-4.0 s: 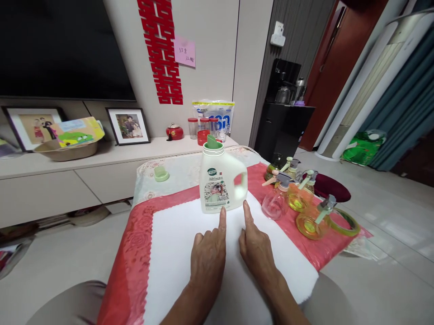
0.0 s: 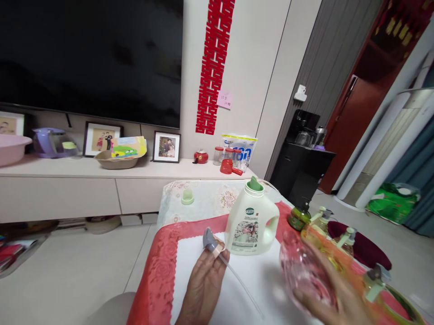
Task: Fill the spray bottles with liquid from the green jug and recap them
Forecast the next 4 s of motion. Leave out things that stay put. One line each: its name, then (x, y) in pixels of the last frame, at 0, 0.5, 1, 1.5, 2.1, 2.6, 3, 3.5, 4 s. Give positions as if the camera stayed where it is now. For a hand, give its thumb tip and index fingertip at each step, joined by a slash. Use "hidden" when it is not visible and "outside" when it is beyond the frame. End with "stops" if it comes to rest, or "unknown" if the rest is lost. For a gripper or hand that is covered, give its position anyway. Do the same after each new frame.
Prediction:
pink translucent spray bottle: (305, 274) (288, 192) (280, 187) (277, 182) (275, 174) (273, 167) (278, 169) (298, 284) (281, 304)
left hand: (214, 252)/(211, 239) (218, 255)/(218, 245) (219, 257)/(218, 244) (220, 256)/(218, 246) (220, 257)/(218, 247) (219, 257)/(217, 250) (219, 257)/(216, 251) (211, 247)/(209, 240) (211, 247)/(209, 240)
right hand: (300, 270)/(306, 233) (291, 201)/(286, 176) (286, 193)/(271, 172) (292, 185)/(265, 171) (285, 174)/(260, 170) (275, 171)/(258, 169) (286, 171)/(265, 166) (301, 299)/(286, 254) (283, 321)/(276, 271)

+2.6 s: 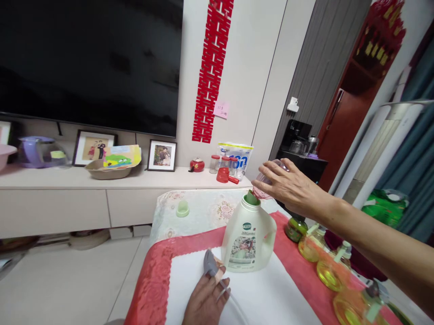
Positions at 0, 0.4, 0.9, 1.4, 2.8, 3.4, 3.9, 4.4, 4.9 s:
pink translucent spray bottle: (270, 181) (274, 183) (298, 306) outside (250, 315) (252, 320) (252, 322) (247, 323) outside
grey spray head with pink trigger: (212, 265) (212, 264) (202, 260) (202, 261) (214, 261) (217, 263) (219, 264) (216, 260) (207, 263)
left hand: (216, 277)/(214, 269) (216, 277)/(213, 270) (207, 266)/(206, 258) (208, 266)/(206, 258) (221, 276)/(220, 262) (222, 277)/(224, 265) (224, 279)/(228, 267) (219, 272)/(226, 270) (208, 268)/(219, 278)
right hand: (272, 185)/(255, 183) (282, 186)/(262, 180) (302, 324)/(285, 272) outside/(275, 291) outside/(251, 284) outside/(251, 282) outside/(252, 284) outside/(245, 286) (255, 303)/(242, 294)

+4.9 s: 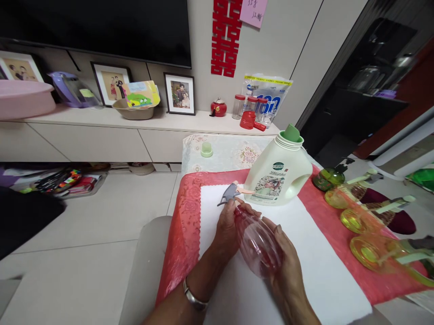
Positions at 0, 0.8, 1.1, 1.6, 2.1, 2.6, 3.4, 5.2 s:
pink translucent spray bottle: (258, 244) (262, 243) (263, 242) (260, 239) (260, 245) (261, 243) (264, 239) (238, 154)
grey spray head with pink trigger: (231, 193) (231, 195) (234, 195) (232, 195) (235, 195) (237, 193) (238, 194) (241, 131)
grey spray head with pale green trigger: (420, 247) (420, 247) (420, 247) (420, 247) (420, 247) (420, 247) (420, 247) outside
left hand: (233, 197)/(242, 206) (239, 197)/(248, 206) (241, 200)/(248, 209) (233, 195)/(243, 206) (236, 199)/(248, 207) (237, 198)/(248, 203) (240, 199)/(249, 202) (232, 146)/(227, 137)
right hand: (276, 228)/(262, 220) (260, 261)/(276, 228) (286, 239)/(265, 229) (256, 255)/(276, 226) (281, 239)/(262, 234) (277, 244)/(260, 236) (277, 254)/(277, 228) (363, 253)/(404, 249)

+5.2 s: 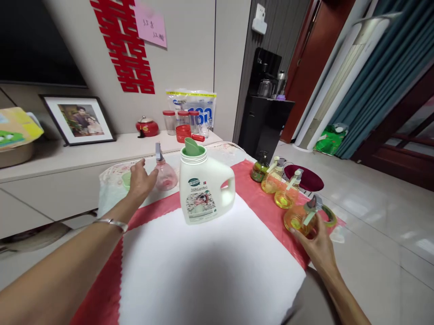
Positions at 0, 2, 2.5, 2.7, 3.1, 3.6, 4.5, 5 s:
yellow translucent spray bottle: (300, 221) hidden hidden hidden (255, 216) (233, 146) (217, 129) (216, 131)
grey spray head with pale green trigger: (314, 206) (217, 252) (202, 249) (153, 240) (128, 242) (151, 242) stops
left hand: (159, 170)/(151, 161) (237, 301)/(225, 266) (216, 265)/(205, 250) (169, 251)/(163, 232) (146, 238)/(155, 224) (167, 243)/(175, 232) stops

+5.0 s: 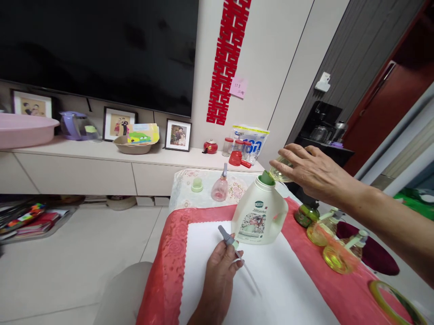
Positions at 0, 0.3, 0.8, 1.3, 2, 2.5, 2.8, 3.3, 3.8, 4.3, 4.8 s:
yellow translucent spray bottle: (286, 170) (304, 187) (297, 298) (275, 290) (267, 291) (272, 295) (272, 296) (273, 295) (273, 297) (275, 299) (274, 291)
grey spray head with pale green trigger: (227, 237) (223, 237) (218, 237) (234, 243) (239, 250) (241, 253) (241, 255) (242, 253) (243, 254) (241, 249) (237, 244)
left hand: (235, 243)/(234, 237) (232, 241)/(230, 236) (224, 237)/(223, 233) (242, 247)/(239, 241) (247, 252)/(249, 251) (248, 255)/(251, 258) (248, 257)/(251, 262) (247, 255)/(244, 257) (246, 250)/(240, 242) (247, 256)/(238, 241) (244, 252)/(234, 236)
right hand: (293, 168)/(273, 166) (305, 198)/(299, 171) (300, 315)/(292, 268) (274, 308)/(276, 261) (260, 308)/(270, 266) (267, 311)/(274, 273) (269, 312)/(275, 275) (271, 314)/(276, 279) (271, 314)/(273, 278) (273, 314)/(285, 274) (290, 300)/(293, 266)

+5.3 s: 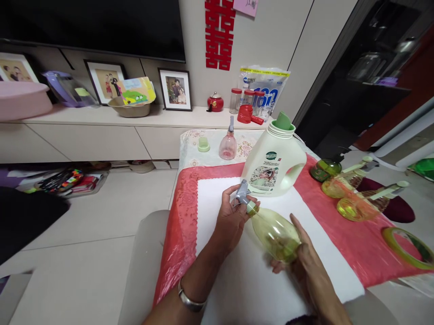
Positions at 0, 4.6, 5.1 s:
yellow translucent spray bottle: (276, 235) (245, 149) (245, 149)
grey spray head with pale green trigger: (243, 195) (254, 130) (254, 130)
yellow spray bottle with grey and green head: (355, 208) hidden (319, 256)
left hand: (250, 201)/(240, 188) (238, 129)/(243, 116) (299, 211)/(306, 201)

